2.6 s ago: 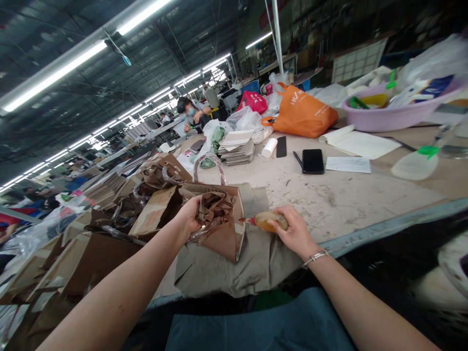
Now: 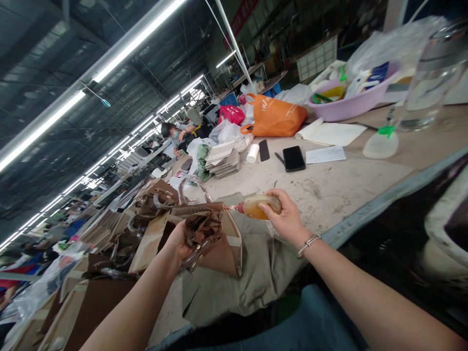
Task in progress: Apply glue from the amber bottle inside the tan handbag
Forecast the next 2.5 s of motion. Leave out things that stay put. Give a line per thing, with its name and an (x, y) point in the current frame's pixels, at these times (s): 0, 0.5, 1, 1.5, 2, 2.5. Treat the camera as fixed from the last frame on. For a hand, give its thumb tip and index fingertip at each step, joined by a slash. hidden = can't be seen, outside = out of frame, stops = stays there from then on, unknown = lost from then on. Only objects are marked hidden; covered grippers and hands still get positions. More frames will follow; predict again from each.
tan handbag: (213, 238) (213, 236) (212, 237) (212, 238) (212, 236) (177, 208)
amber glue bottle: (258, 207) (257, 205) (256, 206) (266, 205) (260, 203) (297, 187)
right hand: (262, 205)/(266, 197) (261, 203)/(265, 196) (260, 204)/(264, 197) (270, 201)/(275, 194) (265, 198)/(271, 191) (305, 185)/(303, 183)

